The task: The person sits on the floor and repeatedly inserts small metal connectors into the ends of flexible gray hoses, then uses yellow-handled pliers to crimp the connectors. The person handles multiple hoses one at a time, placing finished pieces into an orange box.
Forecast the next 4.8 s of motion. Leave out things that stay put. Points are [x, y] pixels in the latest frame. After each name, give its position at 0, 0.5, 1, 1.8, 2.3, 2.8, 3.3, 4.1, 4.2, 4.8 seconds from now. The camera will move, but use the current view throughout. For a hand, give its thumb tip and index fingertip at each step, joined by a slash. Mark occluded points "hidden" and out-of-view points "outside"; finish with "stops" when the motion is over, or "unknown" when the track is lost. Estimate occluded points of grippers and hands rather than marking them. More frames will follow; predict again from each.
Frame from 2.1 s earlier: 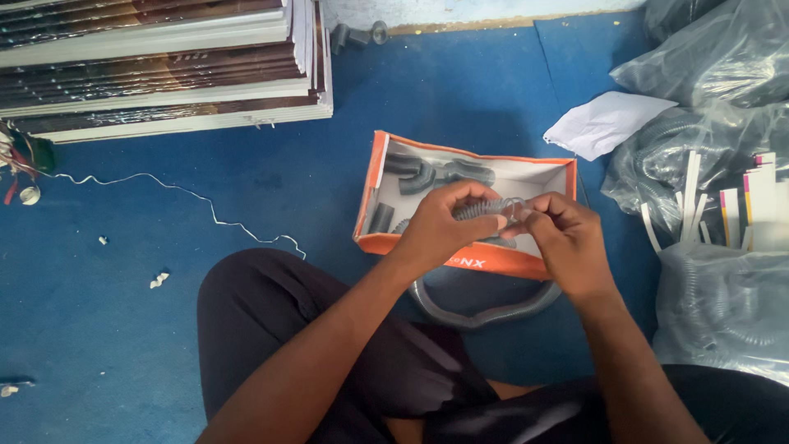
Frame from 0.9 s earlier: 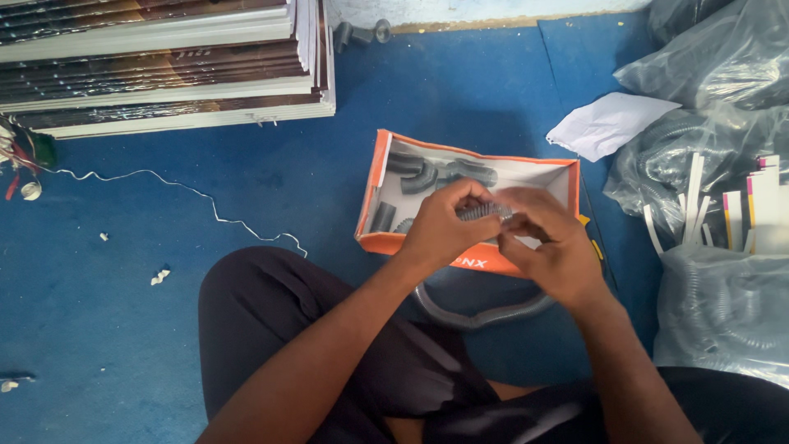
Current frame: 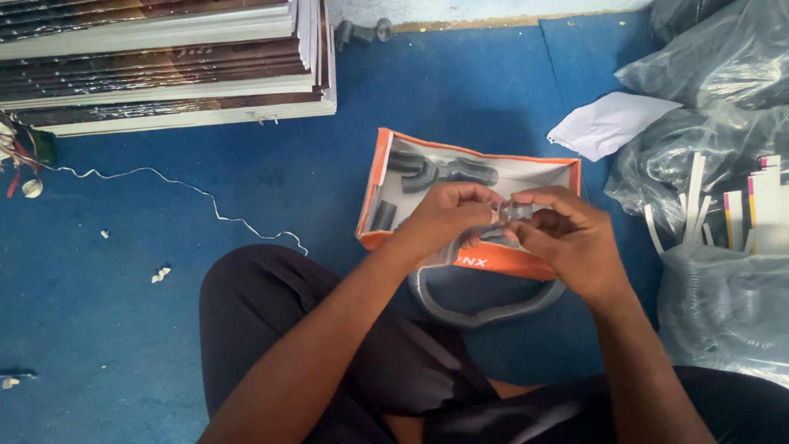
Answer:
short gray coil piece: [519, 211] [515, 217] [528, 211] [522, 218] [532, 209] [514, 219] [529, 213] [521, 217] [521, 219] [538, 211]
right hand: [516, 230]/[515, 199] [506, 238]/[503, 204] [521, 228]/[522, 200] [508, 233]/[503, 204] [525, 227]/[525, 200] [505, 242]/[499, 203] [515, 228]/[515, 201] [515, 241]/[504, 205] [509, 243]/[503, 204] [524, 226]/[527, 197]

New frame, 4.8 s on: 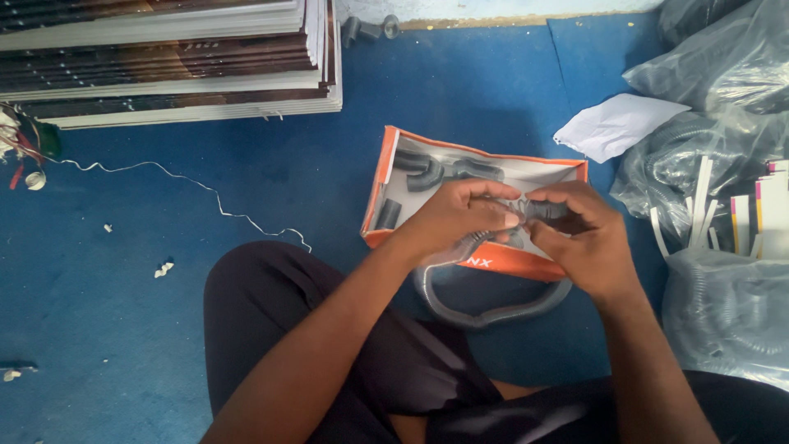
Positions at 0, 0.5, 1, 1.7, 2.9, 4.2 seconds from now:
short gray coil piece: [544, 211] [525, 220] [529, 222] stops
left hand: [510, 218]/[521, 197] [501, 219]/[509, 197] [511, 221]/[518, 201] [499, 221]/[503, 194] stops
right hand: [529, 226]/[533, 197] [508, 240]/[510, 204] [512, 237]/[510, 206] [517, 239]/[516, 204] [522, 239]/[516, 207] [513, 238]/[509, 198]

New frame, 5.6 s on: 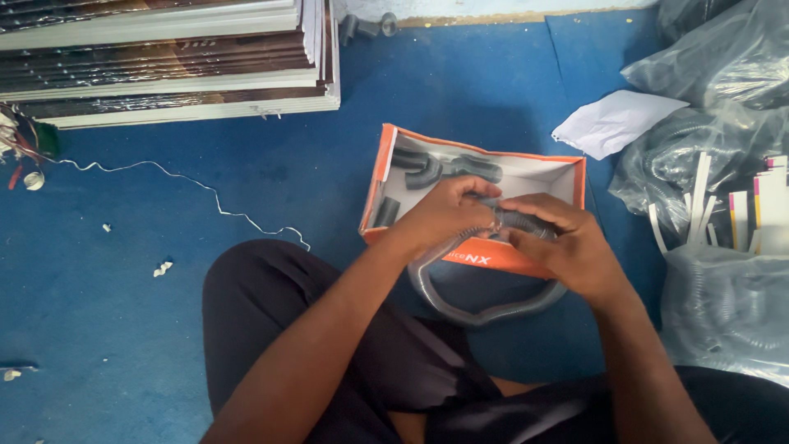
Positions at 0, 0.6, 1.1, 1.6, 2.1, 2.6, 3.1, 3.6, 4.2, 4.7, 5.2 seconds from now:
short gray coil piece: [526, 223] [531, 226] [545, 220] [525, 223] [537, 223] [527, 222] [531, 227] [544, 218] [531, 224] [549, 214] [550, 211]
left hand: [493, 221]/[499, 196] [508, 223]/[512, 202] [495, 221]/[504, 198] [496, 225]/[501, 202] [504, 226]/[508, 198] [491, 221]/[499, 191] [504, 224]/[510, 200] [493, 222]/[503, 200] [500, 222]/[505, 200] [511, 215]/[514, 200] [503, 218]/[510, 207]
right hand: [510, 238]/[502, 206] [509, 237]/[507, 211] [521, 229]/[518, 205] [504, 243]/[500, 203] [516, 235]/[513, 209] [506, 240]/[503, 208] [508, 240]/[504, 209] [522, 228]/[522, 204] [506, 238]/[503, 206] [526, 222]/[525, 200] [528, 218]/[532, 189]

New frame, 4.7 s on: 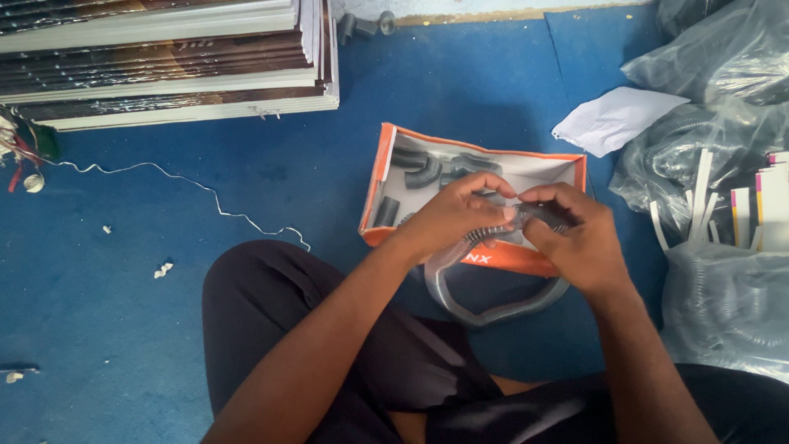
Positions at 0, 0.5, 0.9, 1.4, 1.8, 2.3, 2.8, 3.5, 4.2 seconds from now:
yellow-handled pliers: [593, 228] [593, 228] [593, 228] [593, 228] [589, 234] [590, 236] [591, 233] [550, 228] [531, 246]
short gray coil piece: [549, 215] [550, 212] [542, 207] [517, 184] [517, 176] [508, 170] [507, 170] [512, 164] [527, 168]
left hand: [510, 215]/[514, 200] [503, 218]/[510, 207] [504, 208]/[510, 207] [484, 190]/[491, 188] [477, 184]/[484, 184] [477, 179]/[483, 179] [474, 180]/[480, 180] [478, 178]/[486, 175] [486, 187]/[490, 185]
right hand: [526, 222]/[524, 200] [528, 218]/[532, 189] [519, 218]/[523, 189] [591, 223]/[608, 224] [571, 243]/[589, 242] [576, 238]/[589, 245] [581, 241]/[592, 245] [552, 208]/[535, 233] [541, 226]/[525, 264]

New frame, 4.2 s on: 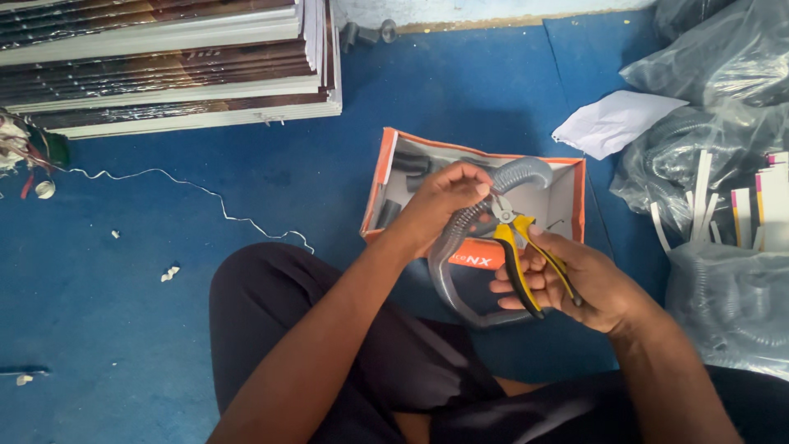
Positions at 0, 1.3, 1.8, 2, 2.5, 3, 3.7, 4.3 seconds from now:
long gray spiral hose: [462, 311] [464, 312] [465, 313] [467, 315] [467, 315] [470, 315] [467, 305] [474, 296]
yellow-handled pliers: [523, 247] [518, 245] [615, 209] [622, 206] [595, 228] [609, 239] stops
short gray coil piece: [525, 169] [481, 169] stops
left hand: [485, 188]/[489, 186] [470, 176]/[464, 183] [458, 181]/[462, 178] [454, 181]/[452, 163] [440, 149]/[467, 179] [433, 144]/[469, 176] [481, 175]/[504, 215] [501, 215]/[507, 187]
right hand: [540, 227]/[525, 265] [524, 235]/[489, 249] [621, 204]/[588, 210] [604, 220]/[606, 220] [585, 237]/[596, 238] [579, 205]/[590, 196] [521, 224]/[520, 198] [522, 212]/[517, 202]

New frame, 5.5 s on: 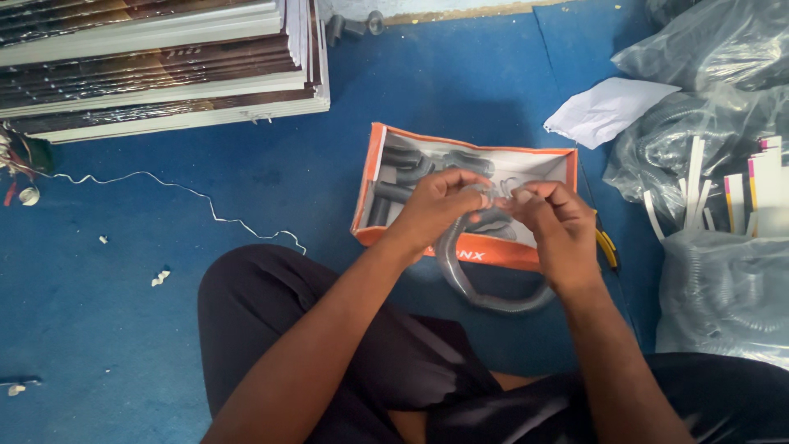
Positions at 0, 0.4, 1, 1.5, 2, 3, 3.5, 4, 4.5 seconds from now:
left hand: [485, 199]/[492, 189] [485, 198]/[488, 187] [491, 207]/[495, 198] [496, 198]/[503, 196] [488, 205]/[492, 200] [491, 202]/[499, 197] [498, 214]/[497, 210] [496, 204]/[501, 202] [492, 207]/[495, 204]
right hand: [528, 195]/[518, 194] [504, 207]/[503, 199] [493, 223]/[493, 189] [515, 212]/[517, 188] [501, 223]/[500, 190] [512, 215]/[514, 188] [499, 233]/[493, 197] [514, 218]/[517, 192] [503, 231]/[499, 190]

